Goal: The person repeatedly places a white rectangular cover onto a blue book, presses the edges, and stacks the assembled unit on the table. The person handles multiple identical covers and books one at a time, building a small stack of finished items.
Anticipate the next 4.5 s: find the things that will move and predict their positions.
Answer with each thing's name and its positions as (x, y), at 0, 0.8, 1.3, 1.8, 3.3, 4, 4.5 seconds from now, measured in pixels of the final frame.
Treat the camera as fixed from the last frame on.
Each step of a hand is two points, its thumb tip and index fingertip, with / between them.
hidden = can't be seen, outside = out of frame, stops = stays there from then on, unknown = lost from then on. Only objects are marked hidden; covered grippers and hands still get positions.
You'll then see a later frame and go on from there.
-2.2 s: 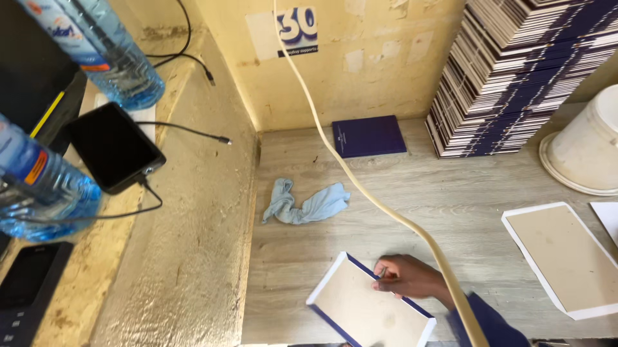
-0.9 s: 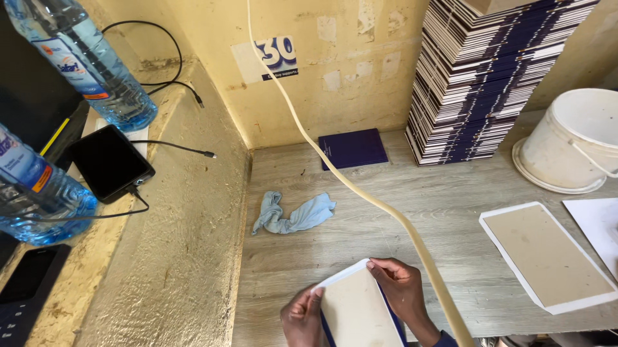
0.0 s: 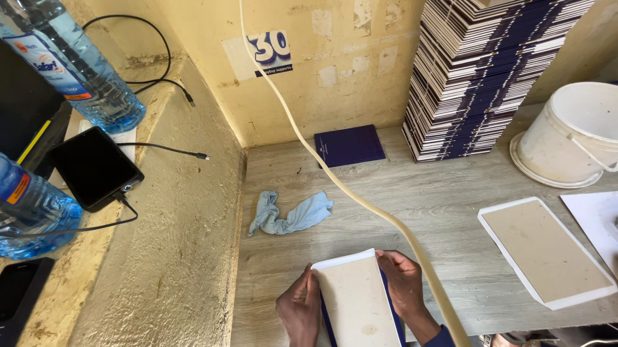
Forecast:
cardboard cover with navy paper edging: (357, 307) (347, 310) (345, 301) (342, 295) (362, 325) (367, 310) (355, 311)
light blue cloth: (290, 216) (290, 216) (290, 216) (300, 229) stops
left hand: (313, 281)/(310, 273) (315, 271)/(324, 268) (325, 268)/(321, 245) (330, 267)/(324, 253) (363, 330)/(352, 313) (323, 292)/(329, 287) (321, 282)/(322, 281)
right hand: (380, 260)/(374, 260) (371, 259)/(357, 269) (343, 272)/(349, 263) (337, 251)/(345, 254) (365, 285)/(366, 289) (378, 270)/(380, 265) (375, 268)/(376, 275)

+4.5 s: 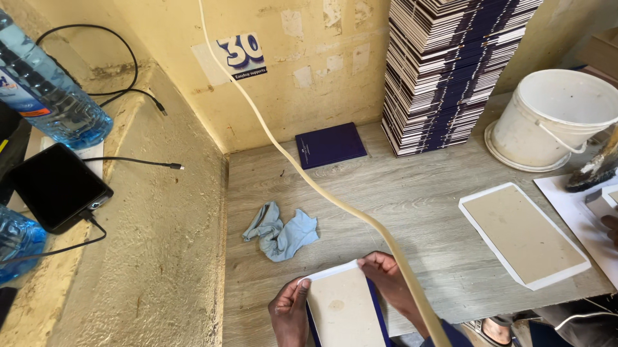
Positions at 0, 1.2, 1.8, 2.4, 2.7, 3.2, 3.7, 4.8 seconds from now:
cardboard cover with navy paper edging: (346, 311) (352, 306) (353, 306) (340, 298) (341, 302) (339, 301) (338, 303) (336, 307)
light blue cloth: (282, 233) (282, 233) (282, 233) (282, 233) (282, 233) (282, 233) (277, 233) (272, 240)
left hand: (309, 286)/(311, 285) (308, 288)/(310, 297) (313, 285)/(323, 281) (303, 266)/(306, 260) (320, 287)/(314, 266) (319, 290)/(316, 271) (328, 278)/(314, 261) (325, 285)/(324, 283)
right hand: (363, 266)/(364, 273) (377, 256)/(373, 255) (374, 259)/(370, 255) (329, 274)/(341, 252) (335, 274)/(345, 269) (340, 276)/(346, 266) (312, 250)/(302, 250) (299, 272)/(293, 252)

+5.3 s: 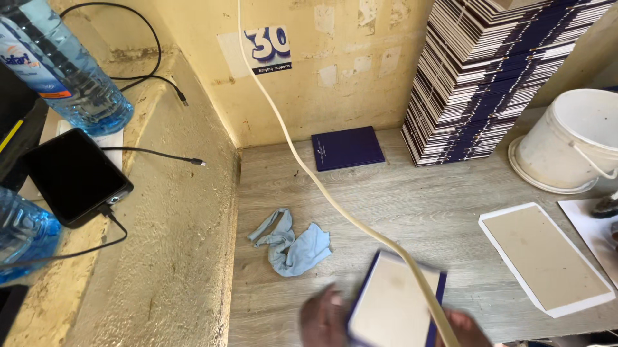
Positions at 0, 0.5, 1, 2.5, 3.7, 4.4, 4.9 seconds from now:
cardboard cover with navy paper edging: (396, 304) (346, 146) stops
cardboard cover with navy paper edging: (546, 258) (546, 258) (546, 258) (380, 318) (355, 279) (372, 298) (373, 304)
light blue cloth: (293, 245) (293, 245) (293, 245) (293, 245) (293, 245) (325, 238) (327, 241)
left hand: (340, 308)/(338, 293) (322, 300)/(316, 295) (453, 313)/(446, 316) unknown
right hand: (432, 300)/(433, 331) (348, 162)/(350, 164) (487, 261)/(483, 261) (406, 298)/(417, 299) (354, 288)/(371, 256) (382, 264)/(384, 265) (373, 260)/(376, 261)

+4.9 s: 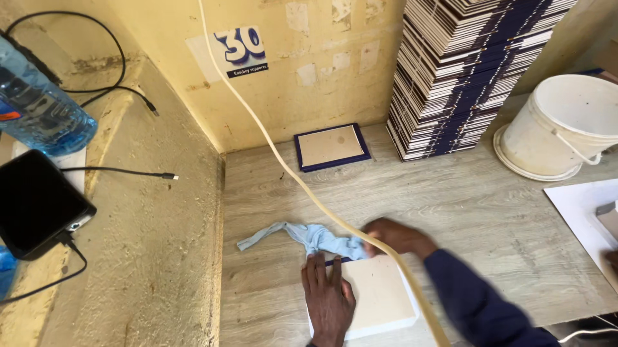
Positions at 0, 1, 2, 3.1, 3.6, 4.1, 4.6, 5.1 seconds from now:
cardboard cover with navy paper edging: (362, 299) (358, 296) (349, 292) (349, 297) (351, 298) (350, 296) (346, 296) (365, 328)
light blue cloth: (314, 239) (278, 243) (278, 243) (278, 243) (313, 243) (309, 240) (280, 245) (280, 245)
left hand: (342, 285)/(337, 262) (360, 335)/(354, 341) (306, 279)/(305, 268) (329, 289)/(327, 259) (330, 291)/(329, 266) (328, 291)/(326, 269) (362, 335)/outside (336, 328)/(336, 322)
right hand: (361, 255)/(363, 256) (353, 255)/(362, 251) (355, 270)/(367, 255) (352, 298)/(355, 271) (365, 265)/(371, 267) (360, 250)/(366, 262) (332, 261)/(334, 258) (374, 276)/(374, 288)

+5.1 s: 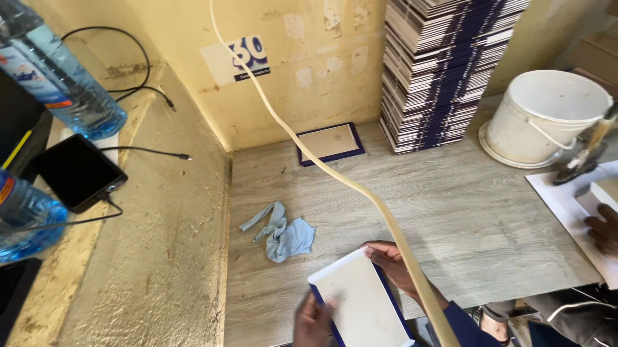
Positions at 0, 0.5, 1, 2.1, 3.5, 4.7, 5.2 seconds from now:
cardboard cover with navy paper edging: (359, 304) (358, 298) (361, 299) (351, 303) (343, 307) (338, 313) (329, 316)
light blue cloth: (283, 234) (283, 234) (283, 234) (283, 234) (283, 234) (271, 231) (312, 202)
left hand: (333, 306)/(334, 302) (312, 281)/(314, 276) (317, 282)/(319, 274) (317, 274)/(322, 270) (335, 286)/(328, 265) (350, 301)/(341, 291) unknown
right hand: (366, 256)/(367, 268) (368, 256)/(363, 253) (372, 252)/(375, 260) (366, 261)/(375, 272) (325, 265)/(316, 263) (286, 262)/(281, 254) (306, 271)/(309, 261)

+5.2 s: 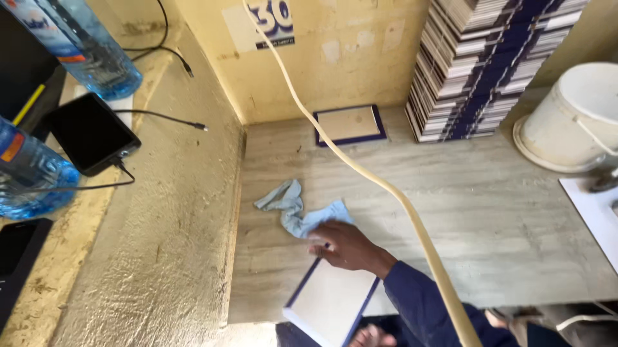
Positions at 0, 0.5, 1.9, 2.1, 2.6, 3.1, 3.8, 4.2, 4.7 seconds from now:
cardboard cover with navy paper edging: (332, 302) (323, 304) (344, 288) (346, 290) (352, 283) stops
right hand: (313, 256)/(316, 246) (314, 271)/(336, 266) (368, 249)/(360, 247) (367, 248)/(361, 252) (371, 241)/(372, 248) (377, 236)/(376, 239) (362, 232)/(360, 236) (342, 249)/(356, 241) (346, 247)/(358, 254)

